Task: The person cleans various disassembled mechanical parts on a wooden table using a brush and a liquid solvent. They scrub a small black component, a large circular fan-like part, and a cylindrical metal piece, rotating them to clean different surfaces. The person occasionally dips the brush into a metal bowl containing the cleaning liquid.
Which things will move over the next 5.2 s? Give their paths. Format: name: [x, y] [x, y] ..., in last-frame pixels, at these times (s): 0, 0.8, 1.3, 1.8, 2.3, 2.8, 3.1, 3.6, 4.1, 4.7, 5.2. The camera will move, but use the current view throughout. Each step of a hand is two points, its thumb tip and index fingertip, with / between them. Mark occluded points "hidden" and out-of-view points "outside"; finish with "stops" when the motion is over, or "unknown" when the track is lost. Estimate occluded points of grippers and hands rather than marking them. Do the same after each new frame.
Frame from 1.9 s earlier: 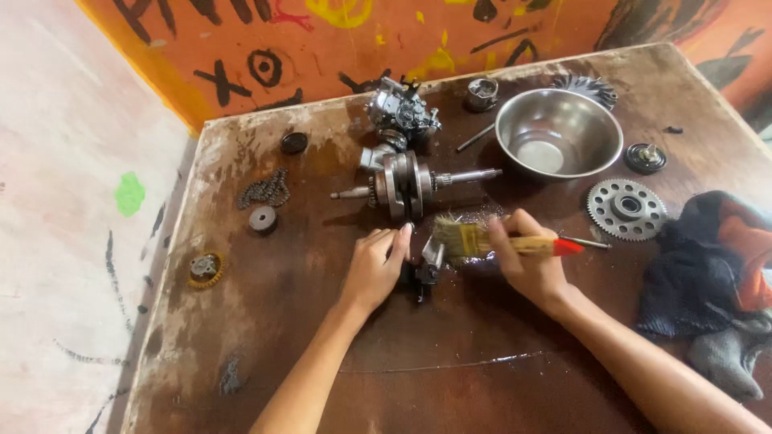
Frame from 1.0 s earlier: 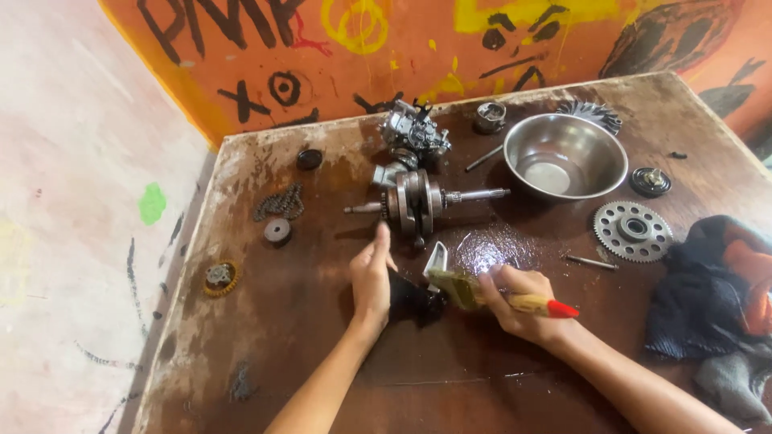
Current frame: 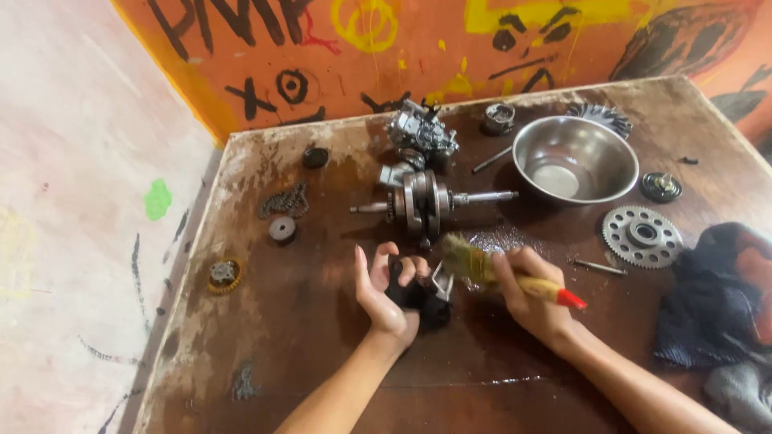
paintbrush with red-tipped wooden handle: [511, 276] [510, 286] [506, 273] [506, 265] [506, 282] [504, 304] [506, 269] [506, 273] [498, 310] [498, 293] [498, 293]
black component with silver bracket: [422, 293] [423, 295] [422, 298] [420, 293] [421, 297] [413, 286] [419, 295] [422, 295] [414, 287] [409, 285] [416, 288]
left hand: [357, 249]/[394, 253] [367, 240]/[393, 272] [371, 242]/[390, 270] [373, 239]/[389, 266] [376, 242]/[390, 269] [374, 241]/[392, 268] [374, 240]/[390, 269] [376, 239]/[392, 268] [377, 239]/[392, 267] [372, 239]/[387, 267] [370, 239]/[390, 269]
right hand: [496, 261]/[501, 273] [489, 271]/[501, 287] [492, 260]/[501, 267] [493, 252]/[501, 265] [491, 268]/[500, 278] [487, 294]/[486, 292] [494, 256]/[501, 268] [492, 261]/[502, 274] [489, 309]/[496, 311] [483, 276]/[489, 286] [486, 279]/[492, 291]

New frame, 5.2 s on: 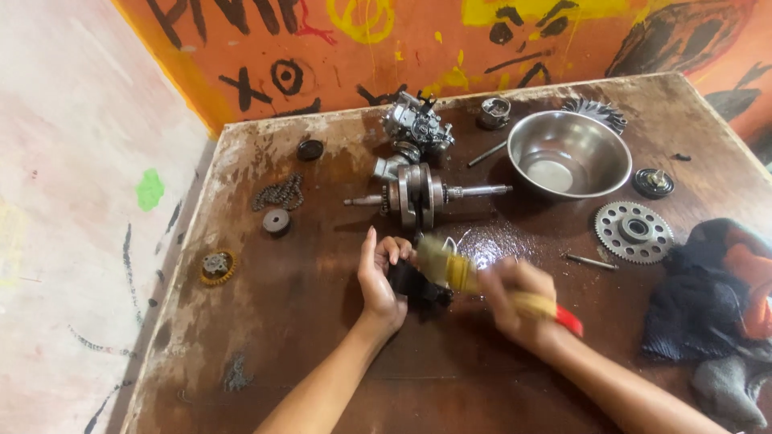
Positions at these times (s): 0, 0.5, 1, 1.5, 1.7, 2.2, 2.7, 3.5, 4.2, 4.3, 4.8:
paintbrush with red-tipped wooden handle: [497, 288] [487, 299] [505, 273] [606, 140] [595, 141] [521, 254] [516, 253] [547, 234] [509, 262] [512, 275] [524, 259]
left hand: [370, 232]/[389, 263] [363, 233]/[384, 252] [363, 231]/[384, 249] [370, 228]/[389, 244] [371, 228]/[388, 244] [376, 226]/[393, 241] [376, 226]/[394, 237] [368, 227]/[393, 231] stops
right hand: [485, 274]/[491, 285] [474, 286]/[481, 290] [491, 260]/[499, 269] [596, 122]/[608, 133] [586, 127]/[601, 135] [497, 245]/[502, 255] [499, 242]/[509, 254] [530, 226]/[532, 239] [492, 259]/[497, 265] [498, 262]/[504, 271] [508, 254]/[517, 267]

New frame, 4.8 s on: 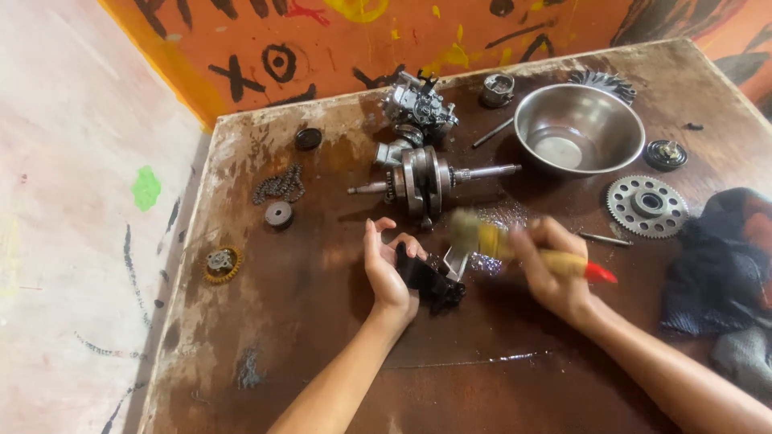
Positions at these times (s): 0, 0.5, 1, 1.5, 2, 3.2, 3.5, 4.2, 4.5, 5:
paintbrush with red-tipped wooden handle: [528, 250] [530, 256] [535, 248] [527, 251] [460, 229] [262, 123] [278, 123] [323, 130] [328, 117] [344, 101]
black component with silver bracket: [429, 278] [432, 276] [451, 291] [449, 283] [345, 262] [230, 137] [229, 132] [248, 154] stops
left hand: [368, 225]/[394, 226] [370, 225]/[397, 227] [434, 227]/[437, 241] [462, 314]/[436, 255] [383, 301]/[358, 251] [275, 153]/[250, 138] [273, 158]/[253, 144] [319, 160]/[309, 137] [342, 147]/[325, 134] [333, 141]/[306, 124]
right hand: [512, 245]/[521, 258] [520, 232]/[525, 247] [523, 236]/[527, 248] [514, 244]/[517, 251] [428, 207]/[422, 208] [249, 142]/[278, 129] [278, 136]/[291, 124] [304, 128]/[312, 117] [312, 117]/[322, 105] [320, 75]/[345, 88]

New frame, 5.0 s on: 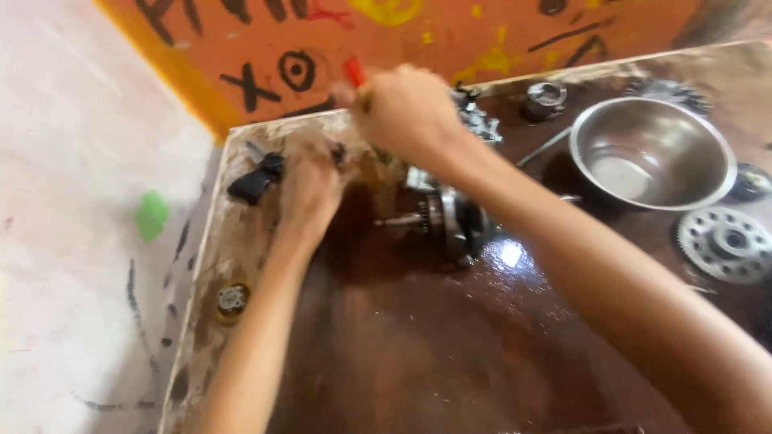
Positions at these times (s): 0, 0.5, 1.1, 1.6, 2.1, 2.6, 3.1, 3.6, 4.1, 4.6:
paintbrush with red-tipped wooden handle: [374, 121] [679, 128] [687, 152] [576, 305] [572, 335] [566, 335] [573, 340] [558, 354] [568, 352] [561, 360]
round dark metal cup with holes: [337, 153] [496, 289] [489, 303] [475, 306] [472, 305] [472, 303] [476, 305] [479, 310] stops
left hand: [355, 160]/[324, 141] [487, 253]/[514, 279] [466, 270]/[521, 284] [446, 272]/[500, 277] [460, 276]/[490, 257] [461, 280]/[490, 258] [461, 281]/[502, 267] [466, 284]/[507, 269] [459, 287]/[496, 267] [464, 289]/[499, 268]
right hand: [346, 91]/[375, 104] [654, 112]/[684, 124] [675, 126]/[685, 145] [555, 295]/[569, 304] [549, 335]/[563, 343] [553, 334]/[565, 347] [559, 333]/[575, 342] [545, 321]/[550, 326] [556, 343]/[567, 346] [560, 326]/[573, 333]

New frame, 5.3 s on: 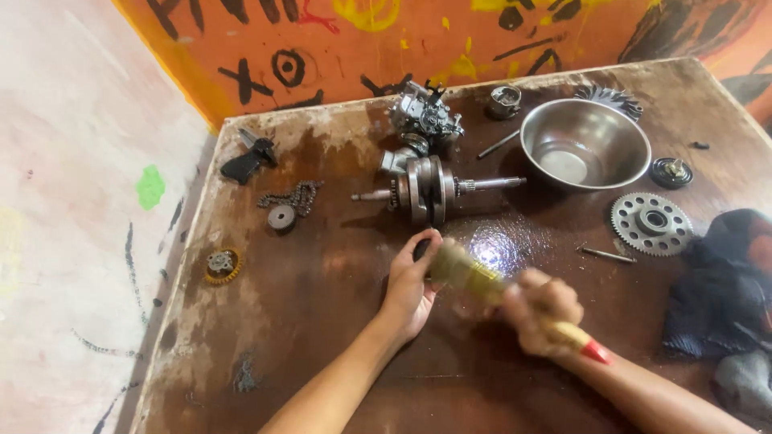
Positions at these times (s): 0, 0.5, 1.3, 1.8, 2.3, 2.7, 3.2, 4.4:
paintbrush with red-tipped wooden handle: [516, 301] [488, 306] [497, 291] [503, 287] [508, 291] [490, 314] [503, 313] [517, 296]
round dark metal cup with holes: [426, 254] [435, 258] [432, 265] [435, 261] [432, 262] [434, 262] [432, 270] [436, 261]
left hand: [434, 240]/[437, 233] [412, 233]/[445, 221] [404, 231]/[440, 220] [414, 235]/[443, 219] [411, 235]/[434, 213] [400, 233]/[425, 241] [386, 238]/[431, 244] [406, 234]/[449, 249]
right hand: [509, 288]/[519, 295] [483, 283]/[495, 292] [476, 286]/[487, 291] [487, 281]/[500, 286] [486, 285]/[495, 291] [493, 287]/[491, 294] [492, 294]/[498, 296] [504, 287]/[516, 299]

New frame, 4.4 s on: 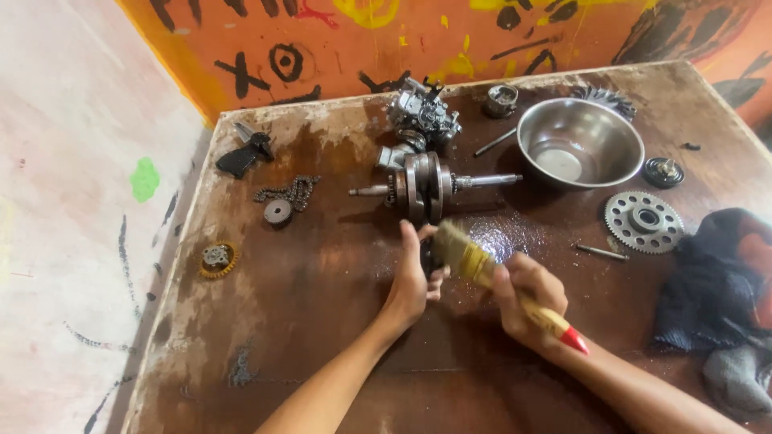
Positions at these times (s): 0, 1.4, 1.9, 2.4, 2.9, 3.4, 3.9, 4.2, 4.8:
paintbrush with red-tipped wooden handle: [509, 287] [493, 287] [492, 286] [492, 287] [486, 296] [492, 297] [482, 306] [489, 305] [506, 284]
left hand: [399, 226]/[443, 242] [399, 222]/[439, 258] [405, 225]/[442, 235] [411, 226]/[446, 242] [403, 232]/[441, 244] [408, 231]/[445, 249] [403, 229]/[439, 251] [410, 234]/[447, 231] [412, 235]/[450, 247]
right hand: [496, 278]/[508, 290] [481, 288]/[492, 292] [482, 278]/[493, 284] [483, 278]/[495, 286] [478, 284]/[492, 290] [484, 284]/[496, 289] [475, 288]/[487, 296] [483, 286]/[495, 293] [494, 278]/[503, 285]

